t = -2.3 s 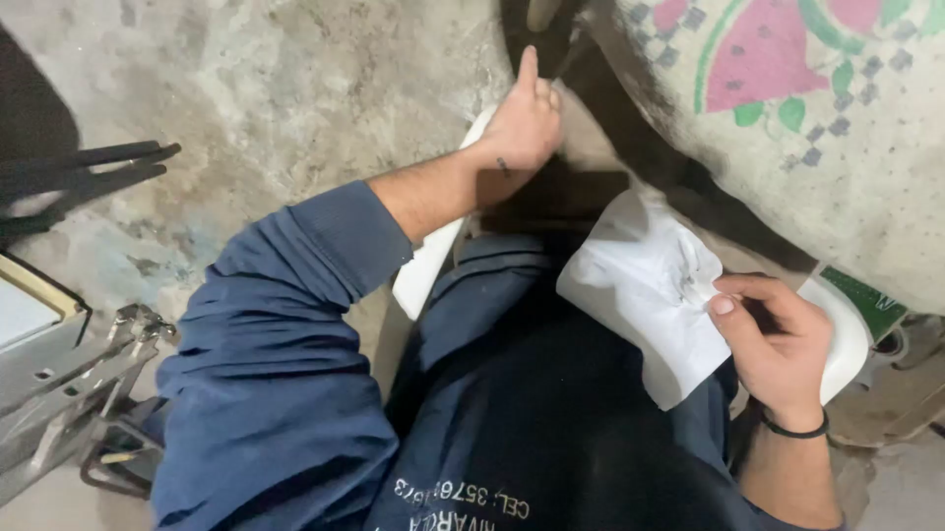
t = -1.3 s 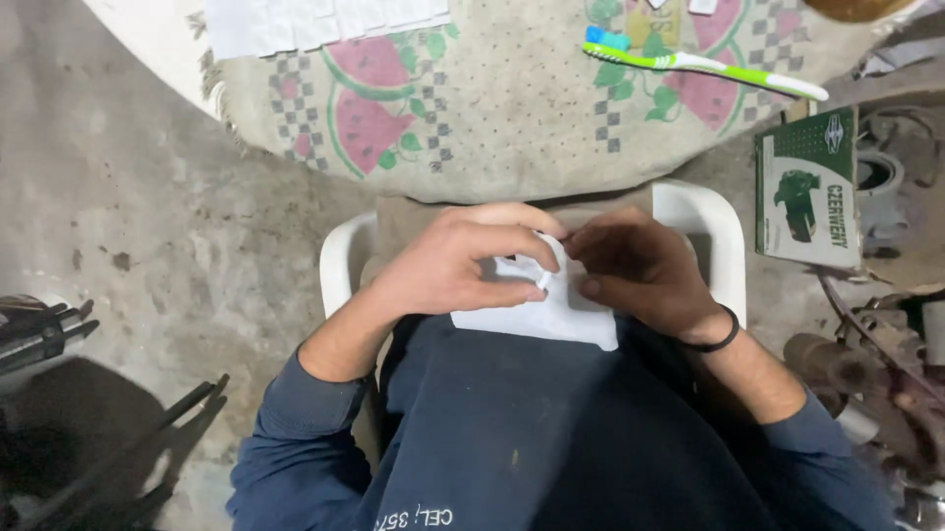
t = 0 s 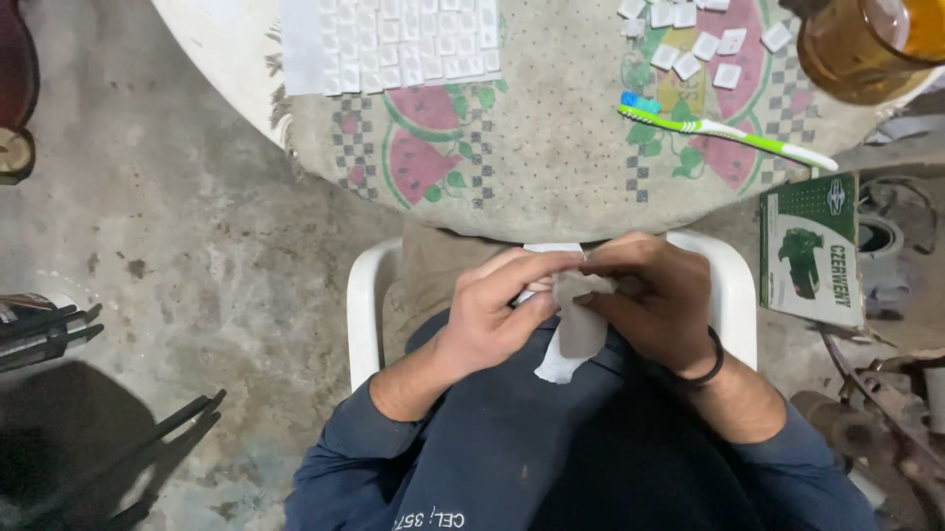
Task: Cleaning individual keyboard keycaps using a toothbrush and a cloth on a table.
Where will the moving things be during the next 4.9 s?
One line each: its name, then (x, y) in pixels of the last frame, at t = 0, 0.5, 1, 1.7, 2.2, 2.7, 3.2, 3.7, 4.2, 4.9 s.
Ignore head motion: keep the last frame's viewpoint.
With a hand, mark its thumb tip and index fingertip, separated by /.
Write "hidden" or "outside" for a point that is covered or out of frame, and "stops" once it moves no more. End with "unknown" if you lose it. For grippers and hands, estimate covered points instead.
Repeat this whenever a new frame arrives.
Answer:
white cloth: (573, 322) (564, 296) (562, 273) (584, 231) (587, 246) (596, 247) (569, 249) (585, 252) (554, 252) (583, 265)
white keycap: hidden hidden (561, 224) (587, 208) (595, 190) (603, 198) (558, 200) (560, 205) (563, 208) (567, 213)
left hand: (550, 297)/(571, 258) (543, 245)/(569, 210) (544, 228)/(564, 189) (584, 223)/(586, 187) (585, 223)/(583, 171) (582, 217)/(597, 187) (546, 209)/(552, 182) (549, 207)/(563, 189) (543, 204)/(557, 189) (550, 214)/(561, 194)
right hand: (582, 290)/(599, 257) (578, 250)/(594, 212) (583, 226)/(594, 204) (609, 199)/(613, 186) (619, 186)/(625, 168) (618, 186)/(624, 171) (602, 199)/(606, 177) (595, 203)/(592, 187) (575, 226)/(584, 191) (592, 220)/(602, 194)

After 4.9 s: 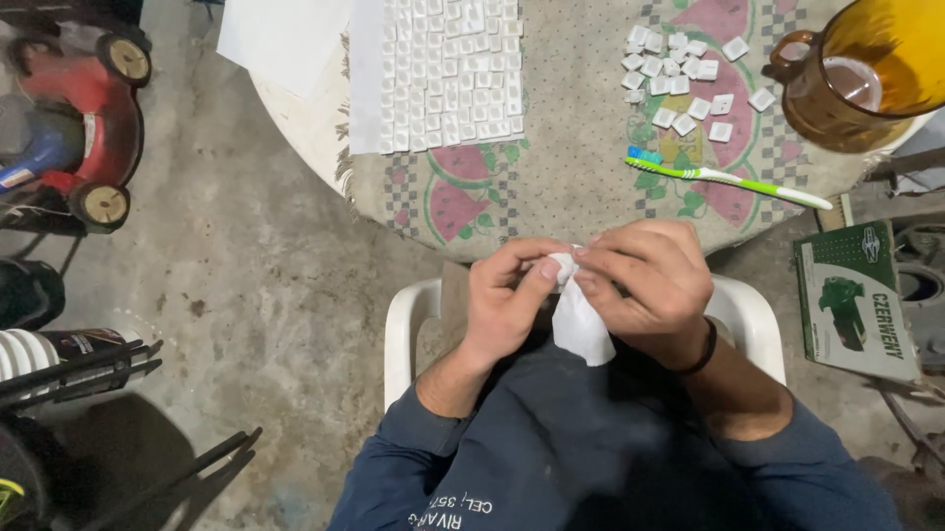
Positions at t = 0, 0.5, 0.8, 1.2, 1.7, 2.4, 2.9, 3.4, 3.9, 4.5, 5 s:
white cloth: (579, 310) (558, 295) (566, 303) (572, 308) (565, 307) (528, 370) (530, 378) (531, 381) (497, 352) (589, 337) (642, 84)
white keycap: (563, 265) (555, 253) (557, 257) (564, 264) (562, 261) (475, 196) hidden hidden hidden hidden hidden
left hand: (550, 267)/(559, 251) (535, 257)/(545, 240) (541, 258)/(550, 245) (545, 266)/(555, 251) (545, 260)/(555, 248) (562, 352)/(572, 348) (570, 350)/(584, 340) (570, 354)/(580, 342) (527, 347)/(537, 331) (567, 335)/(568, 281) (544, 16)/(548, 19)
right hand: (582, 270)/(588, 248) (577, 258)/(582, 251) (569, 264)/(584, 247) (591, 272)/(597, 249) (572, 272)/(581, 259) (483, 201)/(476, 184) (402, 153)/(402, 143) (408, 130)/(407, 123) (507, 305)/(467, 270) (580, 309)/(575, 293) (721, 258)/(727, 237)

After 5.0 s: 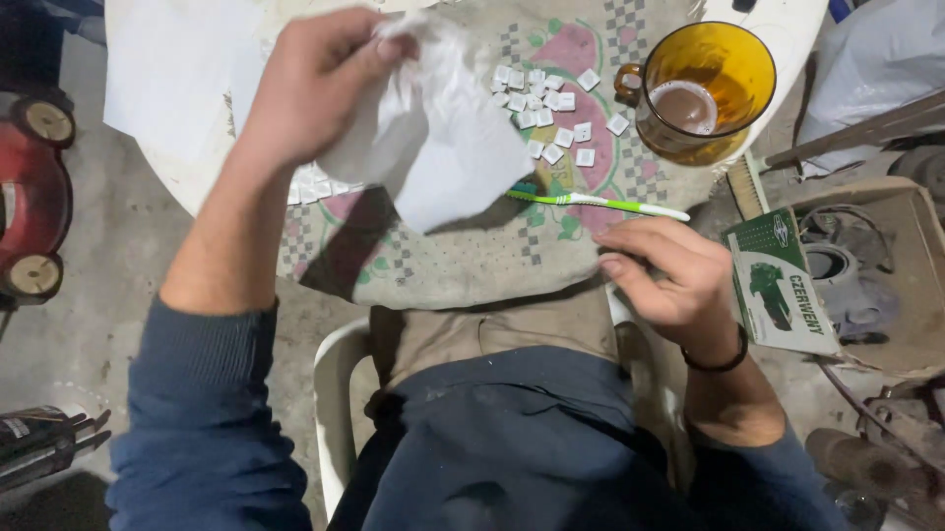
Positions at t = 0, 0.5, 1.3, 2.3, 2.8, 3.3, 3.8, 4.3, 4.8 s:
white cloth: (436, 125) (445, 81) (462, 2) stops
green and white toothbrush: (595, 201) (615, 183) (631, 207) (777, 73) (801, 41) (803, 49) (615, 189) (545, 251) (543, 260)
white keycap: hidden hidden hidden hidden hidden (527, 87) (477, 182) (480, 216) (471, 231)
right hand: (607, 256)/(607, 237) (607, 198)/(614, 170) (629, 206)/(630, 196) (809, 64)/(806, 52) (801, 47)/(807, 38) (822, 49)/(843, 32) (638, 208)/(628, 175) (553, 264)/(539, 236) (551, 271)/(539, 247)

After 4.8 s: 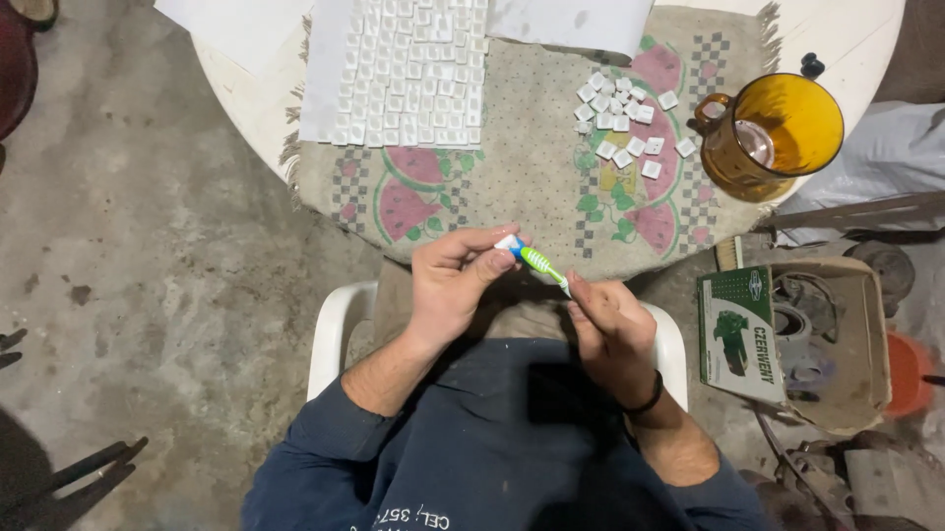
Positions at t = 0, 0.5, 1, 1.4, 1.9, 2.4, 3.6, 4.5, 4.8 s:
green and white toothbrush: (571, 289) (566, 298) (564, 306) (569, 301) (573, 304) (560, 305) (560, 309) (593, 292) (565, 299)
white keycap: (506, 245) (506, 257) (503, 264) (500, 269) (501, 264) (517, 272) (503, 299) (500, 280) (504, 279)
left hand: (515, 263)/(520, 243) (510, 275)/(512, 255) (513, 293)/(510, 274) (502, 284)/(502, 268) (497, 281)/(497, 259) (504, 288)/(506, 269) (501, 309)/(492, 290) (495, 295)/(493, 277) (501, 290)/(499, 275)
right hand: (573, 301)/(573, 276) (571, 312)/(567, 287) (565, 314)/(562, 293) (567, 311)/(566, 290) (571, 314)/(570, 287) (558, 317)/(559, 297) (562, 321)/(560, 300) (589, 304)/(589, 282) (566, 311)/(564, 292)

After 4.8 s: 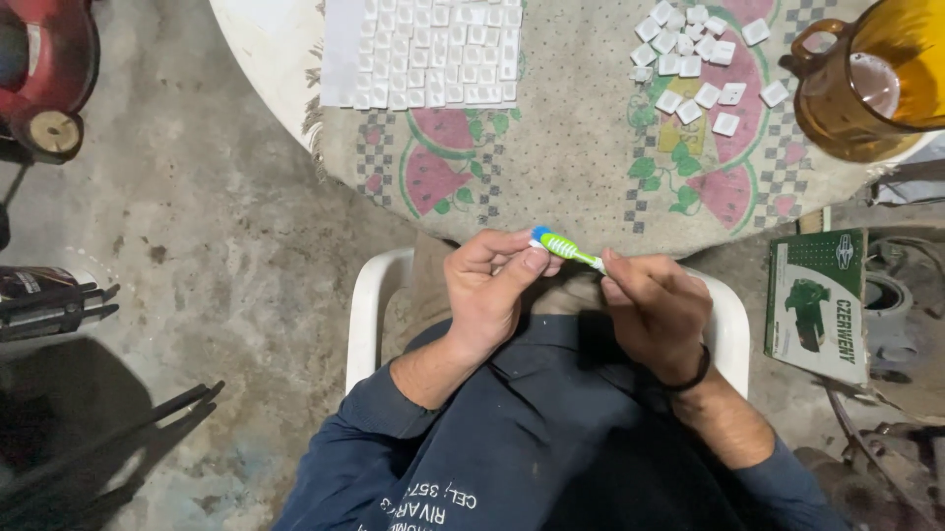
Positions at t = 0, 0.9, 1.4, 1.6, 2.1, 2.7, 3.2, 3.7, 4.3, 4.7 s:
green and white toothbrush: (605, 267) (616, 260) (615, 274) (596, 272) (622, 271) (615, 266) (680, 280) (650, 269) (645, 281) (711, 280)
white keycap: (537, 243) (538, 233) (535, 233) (533, 240) (531, 237) (544, 243) (556, 248) (556, 249) (558, 257) (559, 262)
left hand: (533, 256)/(532, 238) (530, 251)/(528, 236) (526, 250)/(523, 239) (531, 255)/(525, 241) (525, 251)/(521, 226) (534, 261)/(536, 243) (546, 262)/(558, 240) (558, 270)/(570, 242) (556, 282)/(571, 256) (558, 276)/(567, 252)
right hand: (607, 280)/(605, 260) (622, 271)/(620, 249) (618, 282)/(616, 258) (598, 280)/(597, 255) (634, 280)/(625, 260) (637, 271)/(620, 258) (698, 281)/(688, 268) (668, 281)/(654, 262) (660, 287)/(644, 268) (728, 280)/(712, 263)

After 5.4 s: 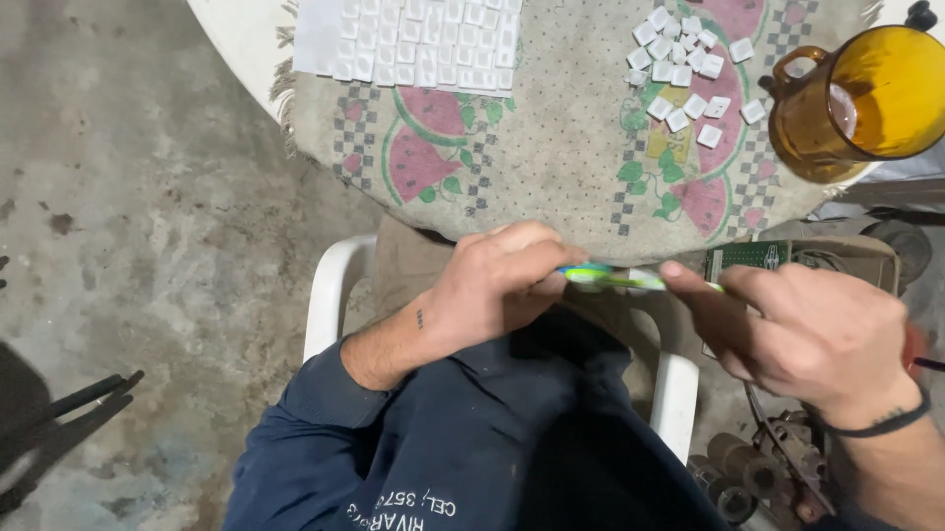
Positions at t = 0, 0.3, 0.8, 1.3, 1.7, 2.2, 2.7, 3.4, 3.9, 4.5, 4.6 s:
green and white toothbrush: (661, 282) (723, 268) (669, 283) (659, 290) (627, 296) (630, 305) (621, 292) (602, 299) (597, 293) (610, 278) (615, 290)
white keycap: (560, 265) (561, 265) (570, 257) (573, 257) (570, 252) (544, 240) (560, 247) (560, 250) (555, 242) (560, 257) (551, 252)
left hand: (556, 292)/(587, 259) (560, 280)/(577, 255) (565, 266)/(585, 247) (566, 277)/(577, 246) (561, 276)/(580, 239) (541, 256)/(547, 231) (551, 262)/(569, 227) (553, 253)/(575, 231) (545, 250)/(560, 229) (550, 253)/(551, 209) (547, 249)/(545, 202)
right hand: (694, 300)/(673, 272) (749, 291)/(719, 256) (688, 301)/(677, 272) (670, 305)/(665, 277) (629, 302)/(633, 279) (636, 301)/(641, 298) (613, 300)/(628, 272) (597, 308)/(605, 276) (597, 301)/(604, 269) (616, 301)/(615, 271) (624, 305)/(622, 277)

